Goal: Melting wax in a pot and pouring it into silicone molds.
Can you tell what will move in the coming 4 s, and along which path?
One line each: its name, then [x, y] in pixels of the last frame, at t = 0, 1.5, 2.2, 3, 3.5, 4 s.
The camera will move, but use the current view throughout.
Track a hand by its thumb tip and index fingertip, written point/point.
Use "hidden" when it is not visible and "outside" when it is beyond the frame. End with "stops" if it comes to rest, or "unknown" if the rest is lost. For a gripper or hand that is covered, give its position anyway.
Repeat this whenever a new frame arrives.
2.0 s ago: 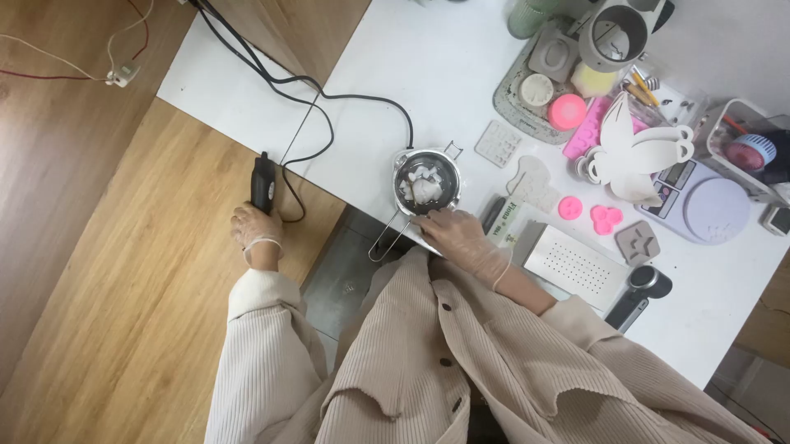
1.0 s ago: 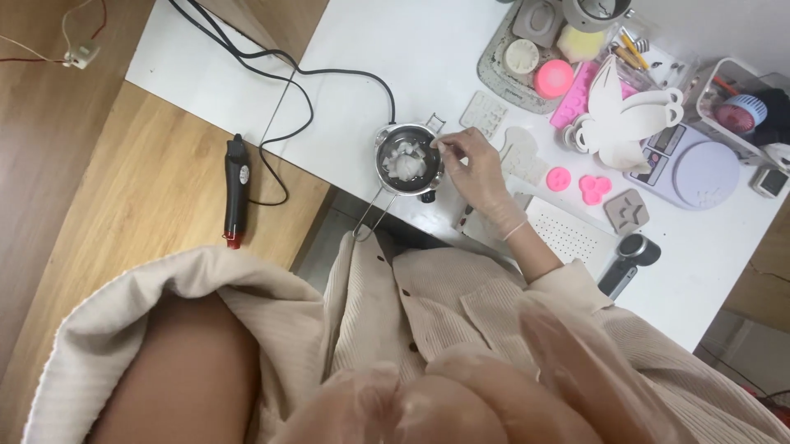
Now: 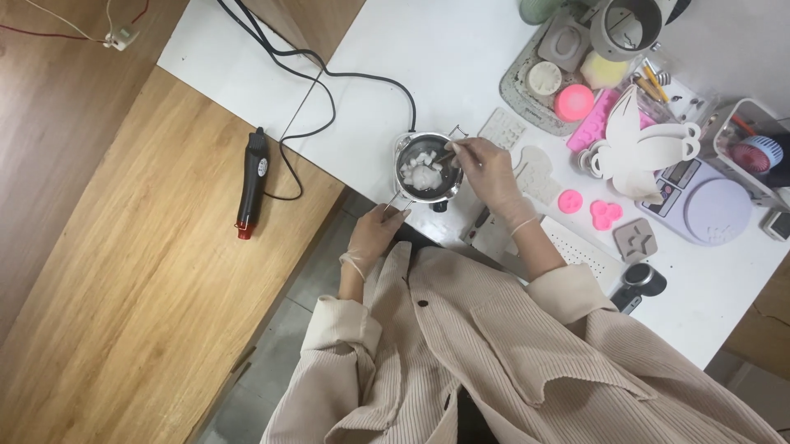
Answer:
steel melting pot with wire handle: [428, 168] [434, 158] [430, 140] stops
long gold spoon: [447, 155] [447, 177] [431, 151] [448, 145] stops
left hand: [408, 212]/[397, 217] [425, 191]/[404, 220] [418, 185]/[394, 200] [416, 183]/[395, 211] stops
right hand: [455, 152]/[450, 147] [461, 173]/[456, 171] [435, 158]/[434, 148] [458, 138]/[454, 143] [455, 143]/[455, 149] [459, 133]/[460, 138]

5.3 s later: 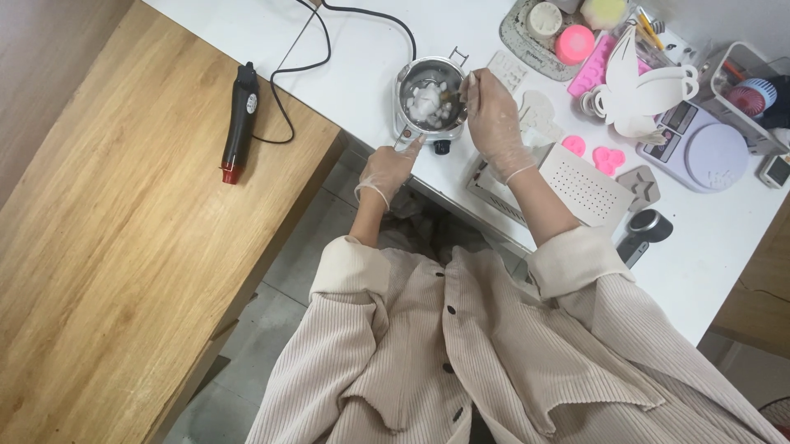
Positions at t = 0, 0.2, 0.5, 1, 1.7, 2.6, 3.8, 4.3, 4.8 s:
long gold spoon: [458, 94] [456, 95] [458, 85] [444, 85] [453, 87] [446, 96] [462, 92] [461, 95] [445, 104]
right hand: [468, 77]/[468, 88] [464, 78]/[465, 87] [461, 76]/[464, 85] [446, 73]/[446, 76] [459, 67]/[460, 75] [446, 80]/[450, 84] [457, 84]/[457, 94] [469, 83]/[474, 80] [468, 108]/[466, 107]

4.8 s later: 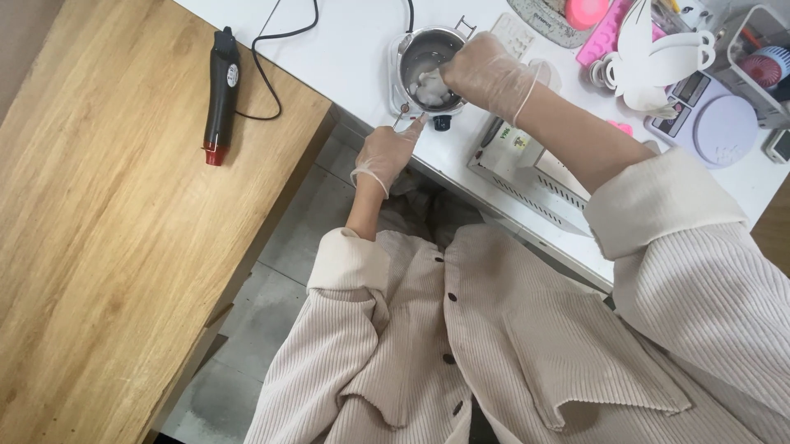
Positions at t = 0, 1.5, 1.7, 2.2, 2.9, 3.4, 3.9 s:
long gold spoon: [442, 73] [461, 63] [461, 65] [452, 53] [465, 59] [464, 65] [454, 66]
right hand: [466, 77]/[465, 75] [470, 56]/[480, 61] [467, 57]/[479, 60] [459, 53]/[468, 54] [465, 61]/[473, 67] [472, 68]/[482, 71] [461, 70]/[470, 71]

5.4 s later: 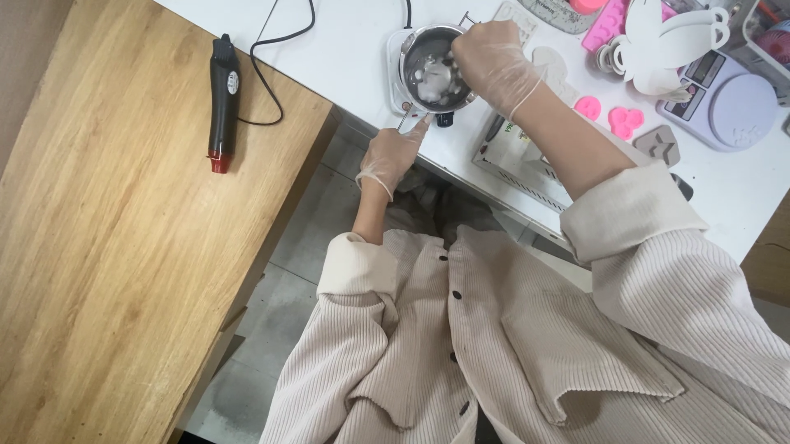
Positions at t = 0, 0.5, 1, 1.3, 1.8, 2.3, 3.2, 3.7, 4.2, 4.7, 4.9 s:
steel melting pot with wire handle: [438, 69] [437, 71] [436, 71] [437, 71] [441, 69] [443, 73] [440, 70] [430, 67] [426, 68] [420, 67] [417, 62]
long gold spoon: [453, 59] [447, 57] [448, 68] [453, 66] [464, 63] [464, 61] [443, 47] [448, 33] [444, 56] [428, 57] [442, 35]
left hand: [430, 119]/[407, 154] [430, 119]/[407, 155] [428, 118]/[407, 155] [428, 119]/[406, 154] [431, 121]/[407, 152] [431, 122]/[407, 159] [417, 121]/[411, 136] [394, 111]/[401, 139] [388, 114]/[394, 140] [382, 113]/[389, 139] [379, 110]/[385, 137]
right hand: [466, 62]/[469, 59] [461, 64]/[470, 60] [461, 63]/[472, 56] [461, 63]/[474, 57] [471, 67]/[482, 67] [467, 59]/[475, 60] [459, 47]/[452, 37] [453, 31]/[451, 25] [458, 41]/[454, 48] [450, 39]/[443, 47] [451, 27]/[454, 26]

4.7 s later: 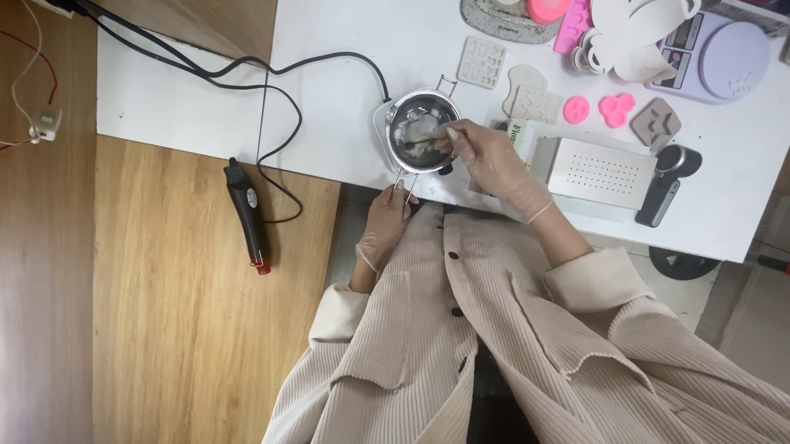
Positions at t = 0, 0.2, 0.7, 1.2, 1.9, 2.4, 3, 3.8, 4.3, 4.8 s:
steel melting pot with wire handle: [423, 132] [419, 130] [412, 128] [411, 125] [408, 127] [409, 127] [387, 131] [417, 122] stops
long gold spoon: [433, 141] [440, 120] [430, 108] [429, 114] [428, 133] [445, 112] [440, 144] stops
pink three-lobed silicone mold: [616, 110] [616, 110] [616, 110] [616, 110] [616, 110] [616, 110] [616, 110] [616, 110] [587, 121] [646, 122]
left hand: [402, 184]/[414, 201] [399, 183]/[410, 202] [387, 179]/[400, 198] [384, 178]/[396, 193] [383, 176]/[394, 193] [383, 176]/[394, 191] [363, 181]/[352, 182] [700, 220]/[582, 209] [712, 334]/[602, 285] [613, 378]/[565, 322]
right hand: [452, 131]/[445, 133] [449, 121]/[451, 114] [437, 115]/[434, 111] [436, 111]/[434, 110] [443, 122]/[437, 128] [456, 107]/[453, 103] [495, 145]/[502, 123] [625, 137]/[630, 124] [576, 135]/[600, 106] [644, 123]/[655, 108]

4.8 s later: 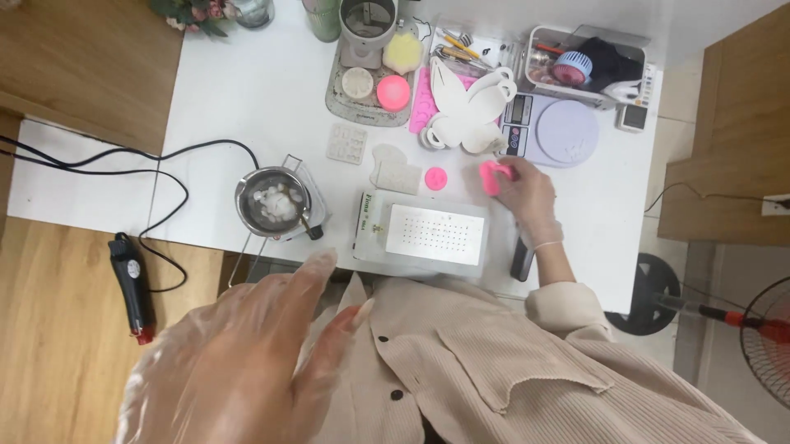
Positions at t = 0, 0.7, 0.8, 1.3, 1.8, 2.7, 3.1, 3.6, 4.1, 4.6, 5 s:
steel melting pot with wire handle: [273, 202] [273, 202] [273, 202] [273, 202] [264, 190] [357, 231] [367, 231] [378, 225] [381, 216] stops
long gold spoon: [301, 217] [301, 217] [301, 217] [301, 217] [296, 202] [399, 246] [410, 247] [432, 244] [466, 240] [462, 247] [461, 250]
pink three-lobed silicone mold: [494, 176] [421, 211] [417, 212] [427, 232] stops
left hand: [336, 437]/[319, 379] [174, 288]/[184, 284] [174, 276]/[185, 276] [232, 250]/[240, 245] [260, 240]/[268, 263] [354, 298]/[350, 317] [361, 298]/[356, 317] [371, 293]/[366, 313] [375, 279]/[366, 300] [374, 278]/[367, 299] [373, 275]/[368, 294]
right hand: [495, 177]/[502, 163] [434, 202]/[434, 198] [431, 204]/[429, 200] [434, 199]/[447, 183] [299, 225]/[309, 203] [434, 233]/[423, 239] [441, 231]/[430, 239] [465, 228]/[452, 237] [502, 230]/[487, 238] [492, 248]/[482, 253] [494, 253]/[484, 253]

